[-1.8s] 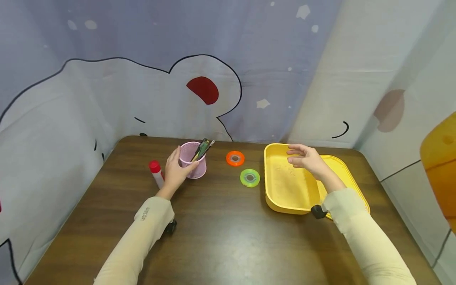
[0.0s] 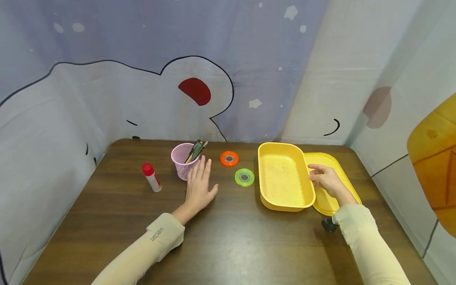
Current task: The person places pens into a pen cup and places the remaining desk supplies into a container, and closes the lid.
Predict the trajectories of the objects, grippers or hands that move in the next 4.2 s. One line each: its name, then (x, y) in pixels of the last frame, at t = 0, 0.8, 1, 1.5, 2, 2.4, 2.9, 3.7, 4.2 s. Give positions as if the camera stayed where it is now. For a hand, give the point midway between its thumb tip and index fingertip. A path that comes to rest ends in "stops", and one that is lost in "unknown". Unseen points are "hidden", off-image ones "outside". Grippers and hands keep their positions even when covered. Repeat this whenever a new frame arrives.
green tape roll: (244, 177) (244, 177) (244, 177) (245, 177) (245, 177) (244, 178) (243, 165) (271, 174) (279, 185)
left hand: (211, 171) (236, 177) (238, 177) (240, 176) (240, 177) (240, 178) (240, 165) (267, 173) (275, 183)

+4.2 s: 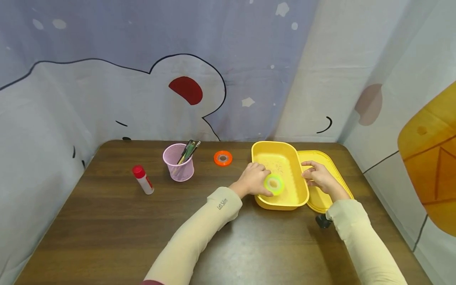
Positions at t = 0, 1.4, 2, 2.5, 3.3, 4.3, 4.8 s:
orange tape roll: (223, 158) (223, 158) (223, 158) (223, 158) (224, 161) (227, 168) (235, 155)
left hand: (269, 183) (268, 177) (236, 153) (224, 157) (224, 167) (225, 168) (232, 156)

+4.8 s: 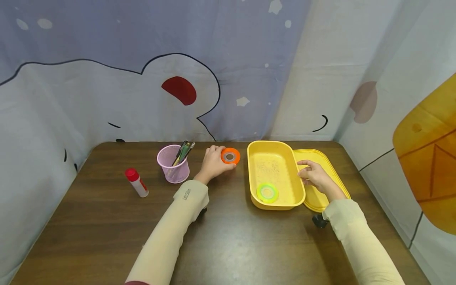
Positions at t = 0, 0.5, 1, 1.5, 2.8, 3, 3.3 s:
orange tape roll: (230, 156) (244, 156) (258, 162) (263, 169) (262, 174) stops
left hand: (228, 157) (243, 156) (255, 161) (260, 167) (261, 166) (260, 159) (252, 151)

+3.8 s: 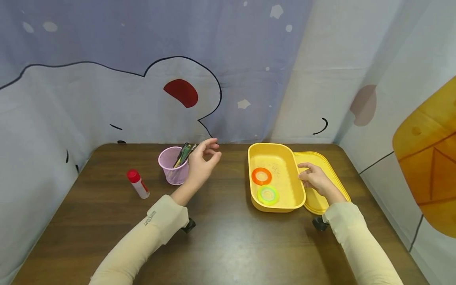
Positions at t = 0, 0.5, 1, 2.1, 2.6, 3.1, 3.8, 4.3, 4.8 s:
glue stick with red cap: (138, 184) (138, 184) (138, 184) (144, 183) (167, 180) (192, 174) (232, 165) (257, 163) (278, 174)
left hand: (217, 146) (159, 151) (135, 168) (142, 176) (164, 173) (191, 167) (229, 157) (255, 155) (276, 164)

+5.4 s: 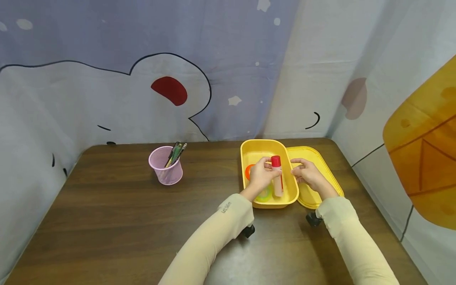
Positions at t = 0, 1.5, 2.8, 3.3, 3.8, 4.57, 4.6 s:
glue stick with red cap: (277, 176) (278, 184) stops
left hand: (274, 166) (275, 171) (250, 149) (237, 156) (240, 162) stops
right hand: (288, 166) (288, 166) (302, 166) (322, 170) (329, 174) (336, 187) (337, 187)

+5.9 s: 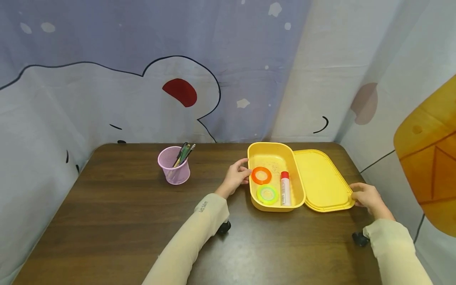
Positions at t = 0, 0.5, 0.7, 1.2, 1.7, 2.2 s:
yellow container lid: (322, 180) (324, 174) (324, 172) (327, 164) (327, 161) (323, 159)
right hand: (346, 191) (347, 180) (350, 176) (354, 171) (357, 169) (348, 165)

